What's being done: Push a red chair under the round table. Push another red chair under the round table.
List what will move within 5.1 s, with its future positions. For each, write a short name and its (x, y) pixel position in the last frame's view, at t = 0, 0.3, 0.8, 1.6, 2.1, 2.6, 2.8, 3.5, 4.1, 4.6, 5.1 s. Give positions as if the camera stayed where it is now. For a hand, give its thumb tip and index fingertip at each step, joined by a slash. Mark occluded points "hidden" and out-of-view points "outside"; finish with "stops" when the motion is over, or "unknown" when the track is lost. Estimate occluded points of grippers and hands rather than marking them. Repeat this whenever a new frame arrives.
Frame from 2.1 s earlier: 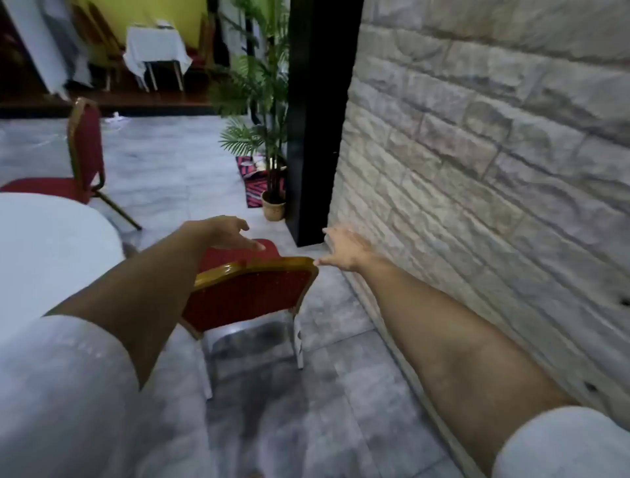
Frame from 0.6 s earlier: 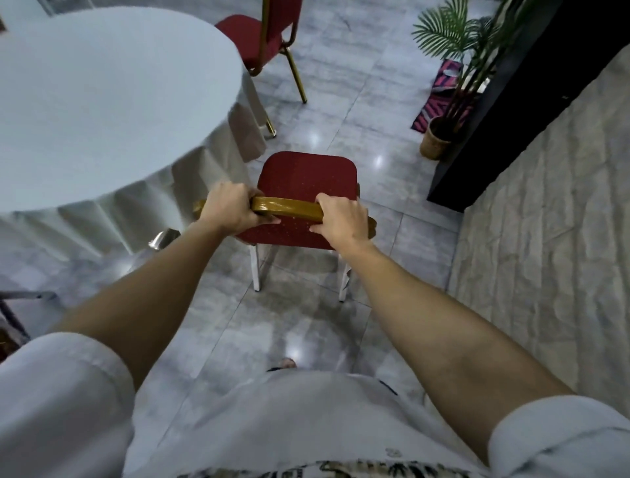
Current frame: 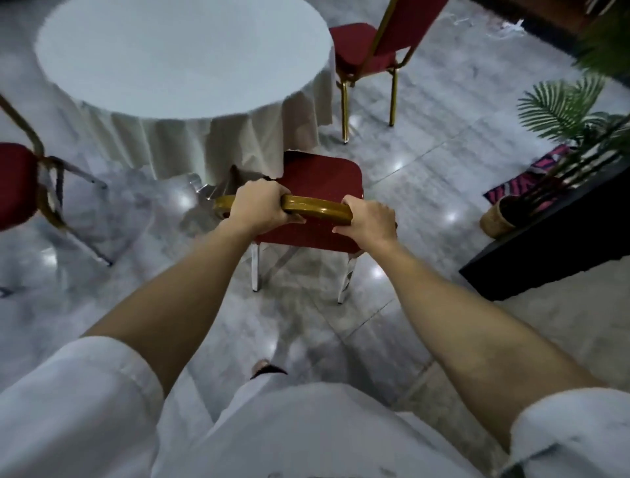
red chair with silver legs: (305, 205) (305, 207) (314, 205) (306, 201) (294, 189) (285, 180) (283, 178) (310, 170) stops
left hand: (308, 220)/(288, 210) (327, 220)/(303, 217) (368, 206)/(345, 210) (360, 191)/(344, 190) (333, 171)/(322, 167) (315, 153)/(301, 149) (311, 148)/(297, 144) (372, 82)/(337, 88) (429, 35)/(404, 30) (432, 17)/(416, 11) outside
right hand: (333, 226)/(344, 212) (349, 223)/(357, 207) (383, 204)/(384, 189) (384, 180)/(382, 168) (373, 152)/(365, 145) (355, 137)/(349, 128) (351, 135)/(345, 125) (388, 117)/(391, 86) (464, 51)/(477, 30) (463, 27)/(473, 12) outside

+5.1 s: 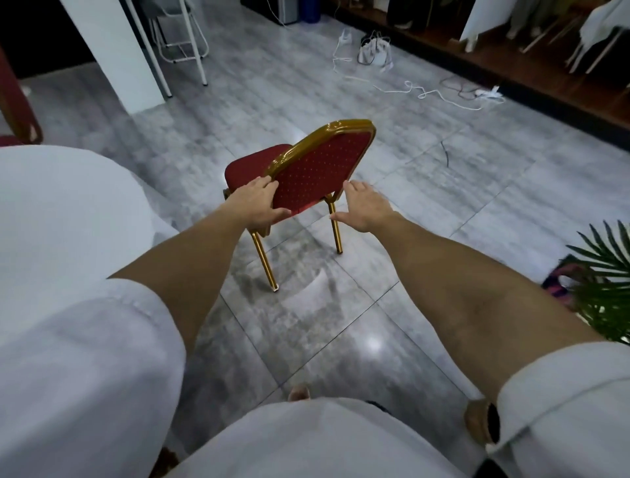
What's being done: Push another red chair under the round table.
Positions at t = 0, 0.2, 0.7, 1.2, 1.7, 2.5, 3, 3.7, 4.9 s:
red chair with gold legs: (298, 177) (298, 177) (292, 181) (282, 187) (270, 193) (232, 203) (229, 208) (230, 219) (201, 243)
left hand: (290, 210)/(274, 180) (304, 183)/(288, 149) (316, 161)/(299, 146) (316, 156)/(298, 158) (326, 150)/(313, 157) (306, 122)/(297, 133) (307, 106)/(302, 117) (300, 102)/(299, 111) (258, 114)/(254, 124)
right hand: (330, 212)/(347, 180) (339, 180)/(353, 143) (350, 151)/(346, 118) (342, 146)/(341, 134) (342, 138)/(340, 127) (306, 110)/(301, 104) (298, 94)/(289, 89) (284, 88)/(274, 87) (236, 96)/(231, 99)

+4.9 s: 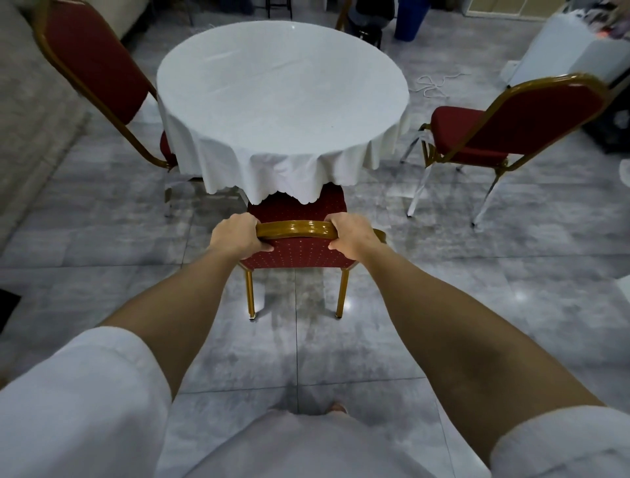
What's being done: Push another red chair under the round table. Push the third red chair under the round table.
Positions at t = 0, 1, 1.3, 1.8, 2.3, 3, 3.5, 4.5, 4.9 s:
red chair with gold legs: (298, 237) (300, 227) (302, 226) (339, 222) stops
left hand: (273, 248)/(262, 236) (278, 222)/(266, 211) (290, 216)/(272, 208) (384, 181)/(369, 164) (482, 162)/(462, 148) (540, 87)/(524, 82) (557, 86)/(544, 73) (552, 96)/(535, 94) (565, 105)/(549, 105)
right hand: (334, 243)/(324, 230) (335, 215)/(325, 202) (337, 216)/(334, 193) (419, 216)/(446, 189) (532, 188)/(561, 177) (572, 113)/(583, 116) (584, 101)/(609, 83) (585, 106)/(583, 100) (595, 105)/(593, 100)

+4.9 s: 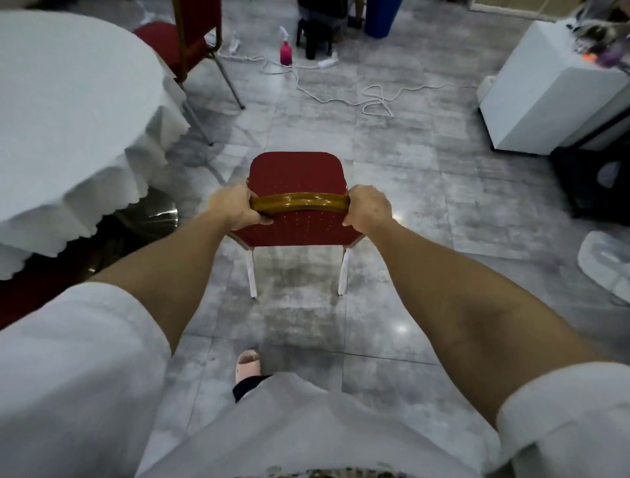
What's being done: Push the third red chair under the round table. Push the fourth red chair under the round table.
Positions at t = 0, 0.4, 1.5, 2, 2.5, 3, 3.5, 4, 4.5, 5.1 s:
red chair with silver legs: (298, 202) (289, 200) (274, 185) (277, 177) (293, 168) (278, 156) (253, 151) (238, 147) (233, 143) (239, 135)
left hand: (273, 222)/(260, 213) (283, 216)/(267, 211) (306, 186)/(287, 192) (321, 169)/(305, 179) (348, 148)/(340, 158) (325, 137)/(312, 148) (290, 128)/(278, 140) (266, 122)/(251, 133) (259, 119)/(244, 129) (275, 69)/(245, 98)
right hand: (349, 221)/(349, 212) (354, 204)/(349, 196) (350, 148)/(344, 150) (352, 132)/(345, 133) (359, 109)/(357, 108) (335, 94)/(338, 87) (306, 87)/(301, 84) (283, 82)/(274, 81) (273, 80)/(266, 79) (275, 77)/(260, 66)

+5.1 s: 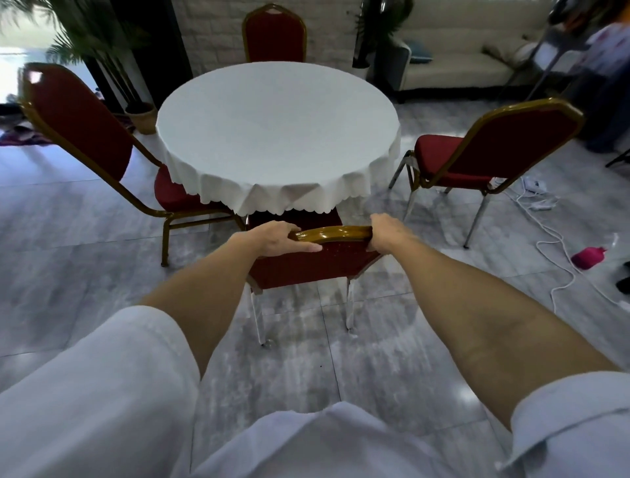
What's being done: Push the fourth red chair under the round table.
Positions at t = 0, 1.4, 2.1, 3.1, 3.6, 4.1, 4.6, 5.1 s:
red chair with silver legs: (313, 251) hidden hidden (438, 163) stops
red chair with silver legs: (472, 156) (472, 156) (478, 157) (453, 147) (446, 139) (441, 138) (443, 132) (461, 136)
left hand: (324, 242)/(305, 233) (529, 143)/(508, 137) (530, 117)/(520, 106) (532, 111)/(516, 109) (532, 100)/(521, 98) (536, 96)/(529, 96) (539, 84)/(533, 86) (555, 84)/(555, 86)
right hand: (370, 250)/(375, 229) (570, 167)/(583, 161) (560, 123)/(574, 100) (553, 110)/(547, 105) (545, 98)/(540, 94) (539, 87)/(536, 85) (535, 76)/(531, 76) (542, 74)/(539, 74)

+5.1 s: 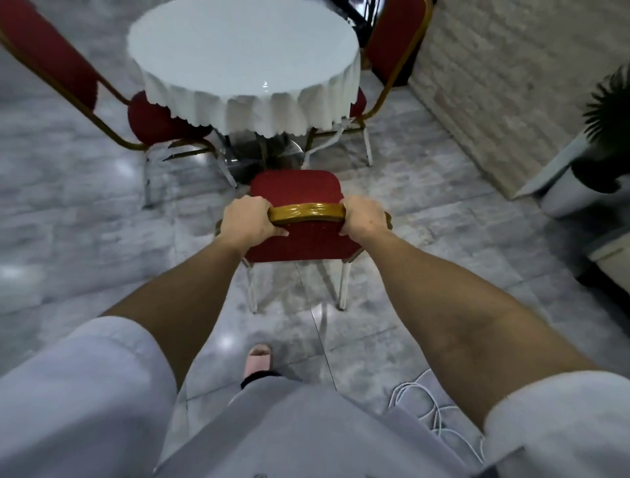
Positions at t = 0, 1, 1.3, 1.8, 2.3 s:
red chair with silver legs: (300, 217) (276, 187) (269, 170) (266, 149) (269, 134)
left hand: (290, 234)/(269, 224) (256, 210)/(246, 198) (252, 189)/(242, 178) (249, 166)/(241, 154) (252, 148)/(242, 138)
right hand: (345, 233)/(339, 222) (319, 193)/(314, 184) (312, 176)/(307, 168) (306, 157)/(302, 147) (307, 139)/(301, 131)

